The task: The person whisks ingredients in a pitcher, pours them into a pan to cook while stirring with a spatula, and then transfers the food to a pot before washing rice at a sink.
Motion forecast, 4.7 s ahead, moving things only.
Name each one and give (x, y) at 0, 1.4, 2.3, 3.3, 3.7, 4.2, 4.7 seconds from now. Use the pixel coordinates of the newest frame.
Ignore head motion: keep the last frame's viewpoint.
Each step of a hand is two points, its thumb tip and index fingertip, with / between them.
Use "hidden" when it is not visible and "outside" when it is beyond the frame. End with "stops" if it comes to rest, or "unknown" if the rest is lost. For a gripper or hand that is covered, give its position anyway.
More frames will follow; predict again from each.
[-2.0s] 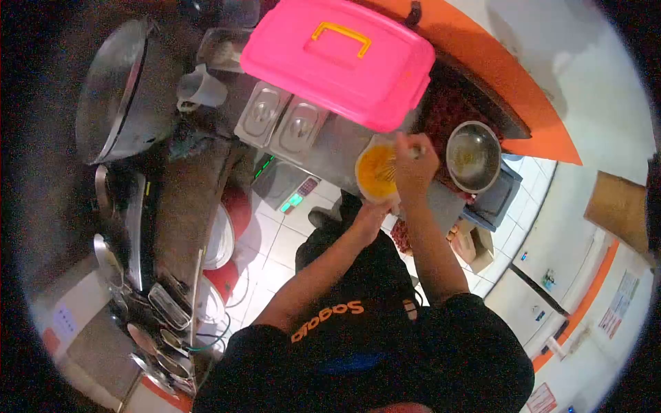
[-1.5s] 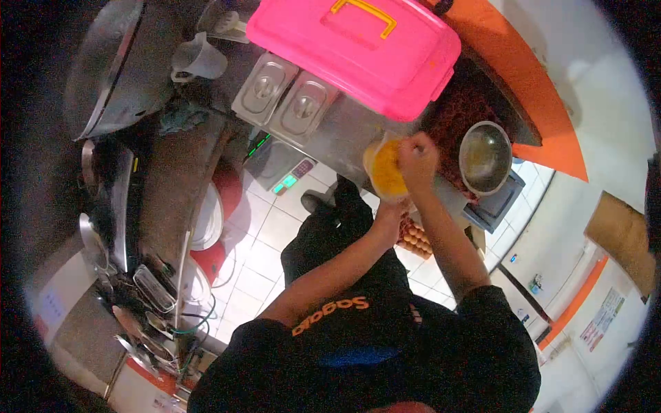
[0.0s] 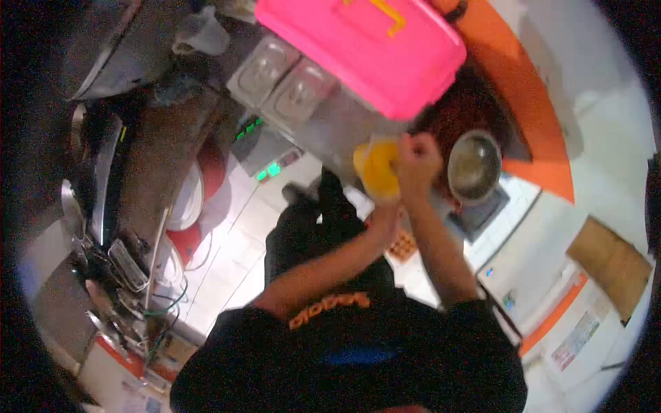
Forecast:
left hand: (398, 197)/(398, 195) (397, 201)/(415, 205) (371, 185)/(353, 165) (368, 182)/(352, 158) (366, 179)/(351, 155) (371, 180)/(356, 156) (374, 178)/(360, 153)
right hand: (399, 137)/(403, 144) (433, 147)/(432, 156) (406, 136)/(408, 142) (381, 134)/(389, 144) (382, 134)/(386, 141) (389, 141)/(394, 143) (405, 130)/(410, 134)

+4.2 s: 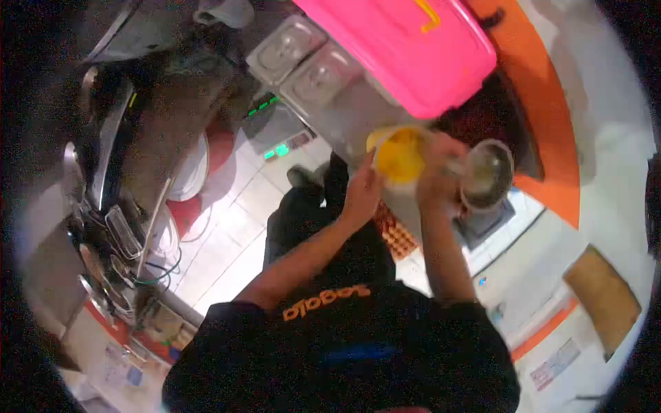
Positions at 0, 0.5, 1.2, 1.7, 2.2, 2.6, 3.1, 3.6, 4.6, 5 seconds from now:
translucent plastic pitcher: (400, 156) (407, 160) (405, 165) (406, 165) (411, 165) (413, 166) (409, 169) stops
metal whisk: (429, 155) (433, 160) (426, 161) (430, 163) (442, 166) (441, 172) (427, 167) (425, 166) (428, 167) (430, 170)
left hand: (383, 175)/(371, 148) (387, 173)/(376, 146) (390, 170)/(379, 144) (387, 187)/(377, 161) (386, 189)/(376, 164) (390, 182)/(379, 157) (394, 174)/(382, 148) (387, 196)/(376, 173) (392, 188)/(382, 167) (393, 189)/(384, 169)
right hand: (408, 138)/(412, 141) (426, 130)/(430, 134) (438, 136)/(445, 140) (452, 156)/(453, 163) (467, 140)/(466, 148) (463, 148)/(464, 154) (435, 141)/(441, 145) (435, 157)/(440, 161) (436, 150)/(439, 153) (430, 159)/(431, 166)

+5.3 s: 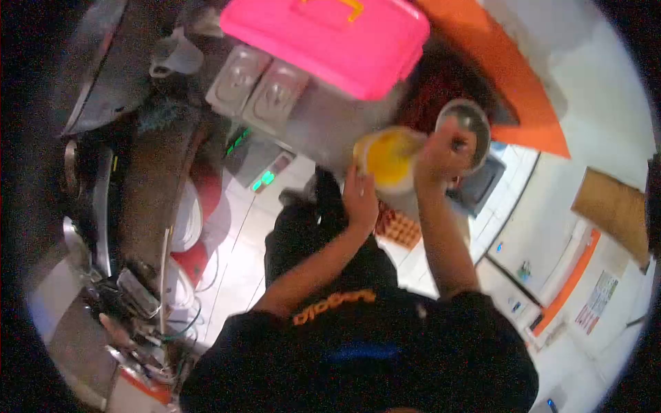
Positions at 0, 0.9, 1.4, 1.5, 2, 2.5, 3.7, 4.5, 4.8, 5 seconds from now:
translucent plastic pitcher: (390, 159) (388, 166) (397, 166) (395, 165) (398, 165) (398, 166) (396, 169) (398, 170) (403, 171) (403, 171)
metal whisk: (416, 150) (396, 152) (427, 162) (408, 161) (425, 162) (411, 166) (415, 168) (410, 168) (421, 167) (423, 170)
left hand: (372, 173)/(356, 156) (374, 178)/(358, 159) (374, 184)/(361, 165) (379, 177)/(364, 158) (376, 188)/(365, 171) (384, 171)/(372, 152) (382, 184)/(368, 167) (383, 195)/(377, 176) (387, 181)/(380, 162) (386, 171)/(380, 154)
right hand: (403, 124)/(408, 128) (395, 141)/(400, 145) (425, 136)/(424, 141) (436, 141)/(434, 145) (451, 146)/(453, 155) (420, 141)/(424, 150) (409, 158)/(410, 164) (434, 158)/(436, 162) (452, 136)/(453, 140) (436, 137)/(437, 141)

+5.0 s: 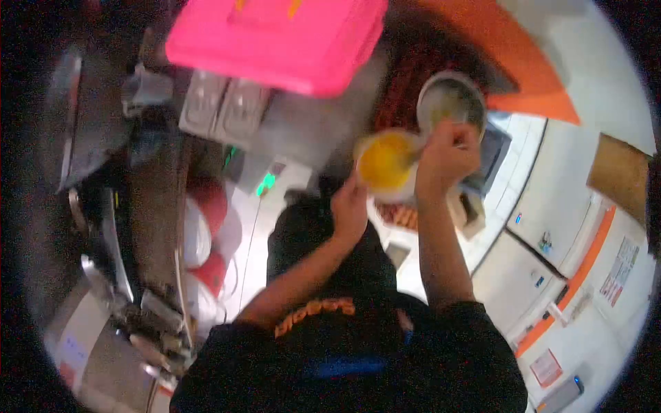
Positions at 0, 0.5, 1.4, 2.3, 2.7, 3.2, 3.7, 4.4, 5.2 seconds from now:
translucent plastic pitcher: (388, 163) (383, 169) (218, 268) (152, 317) (140, 297) stops
metal whisk: (415, 156) (402, 154) (206, 293) (132, 297) stops
left hand: (366, 167)/(358, 149) (367, 180)/(355, 160) (214, 299)/(196, 286) (159, 332)/(154, 329) (145, 312)/(141, 308) (154, 331)/(151, 336) (194, 363)/(195, 361) (160, 350)/(160, 348) (160, 347)/(160, 346)
right hand: (409, 123)/(412, 127) (398, 130)/(403, 135) (165, 318)/(181, 323) (163, 279)/(157, 272) (172, 241)/(170, 234) (102, 268)/(104, 263) (100, 269)/(105, 257) (152, 340)/(150, 336) (160, 342)/(159, 336)

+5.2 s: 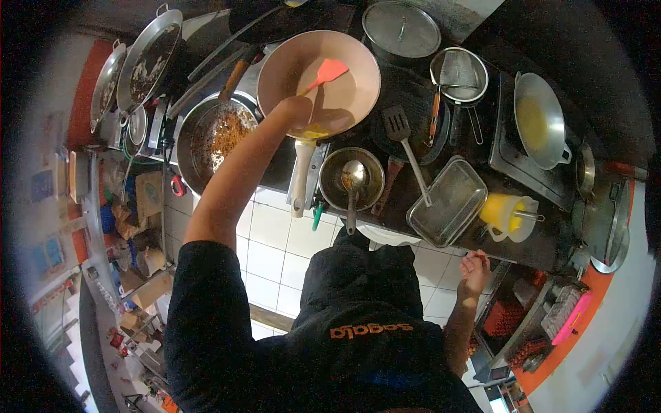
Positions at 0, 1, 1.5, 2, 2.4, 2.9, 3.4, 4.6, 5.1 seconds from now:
left hand: (304, 119)/(300, 117) (294, 122)/(290, 121) (293, 123)/(290, 118) (300, 126)/(296, 124) (299, 125)/(294, 124) (307, 124)/(305, 122) (323, 125)/(322, 120) (331, 131)/(325, 129) (304, 126)/(305, 114)
right hand: (476, 257)/(480, 251) (433, 214)/(438, 204) (440, 204)/(443, 195) (460, 206)/(463, 198) (470, 211)/(473, 203) (470, 216)/(470, 208) (469, 215)/(470, 208) (465, 216)/(468, 210) (417, 159)/(419, 152)

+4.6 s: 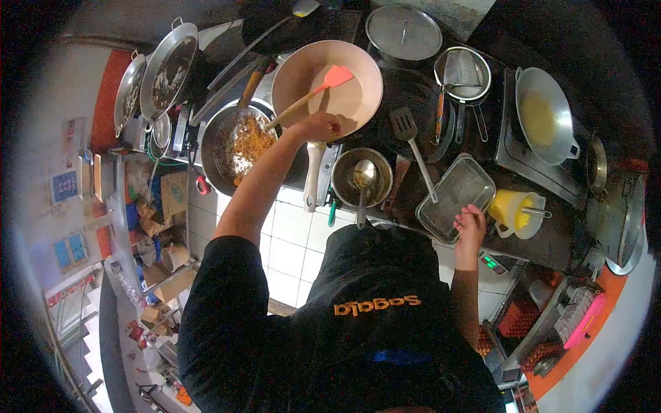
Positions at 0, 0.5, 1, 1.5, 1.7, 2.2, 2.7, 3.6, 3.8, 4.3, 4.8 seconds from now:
beige nonstick pan: (327, 91) (327, 91) (327, 91) (327, 91) (327, 91) (318, 91) (321, 88) (278, 151) (227, 182) (173, 194) (184, 174)
red spatula with wooden handle: (311, 95) (311, 95) (319, 93) (387, 99) (389, 91) (356, 109) (357, 78) (304, 168) (260, 192) (220, 207) (226, 203)
left hand: (340, 133)/(334, 132) (313, 131)/(314, 120) (297, 143)/(296, 134) (315, 123)/(310, 123) (314, 121)/(316, 118) (321, 179)/(319, 180) (325, 172)/(326, 172) (299, 247)/(300, 246) (277, 261)/(275, 262) (224, 247)/(224, 250) (225, 236)/(224, 240)
right hand: (466, 212)/(470, 206) (416, 157)/(418, 151) (296, 103)/(302, 104) (388, 115)/(382, 118) (403, 110)/(398, 107) (368, 93)/(359, 99) (378, 85)/(363, 82) (336, 167)/(311, 160) (284, 206)/(268, 194) (238, 214)/(226, 208) (243, 209)/(233, 206)

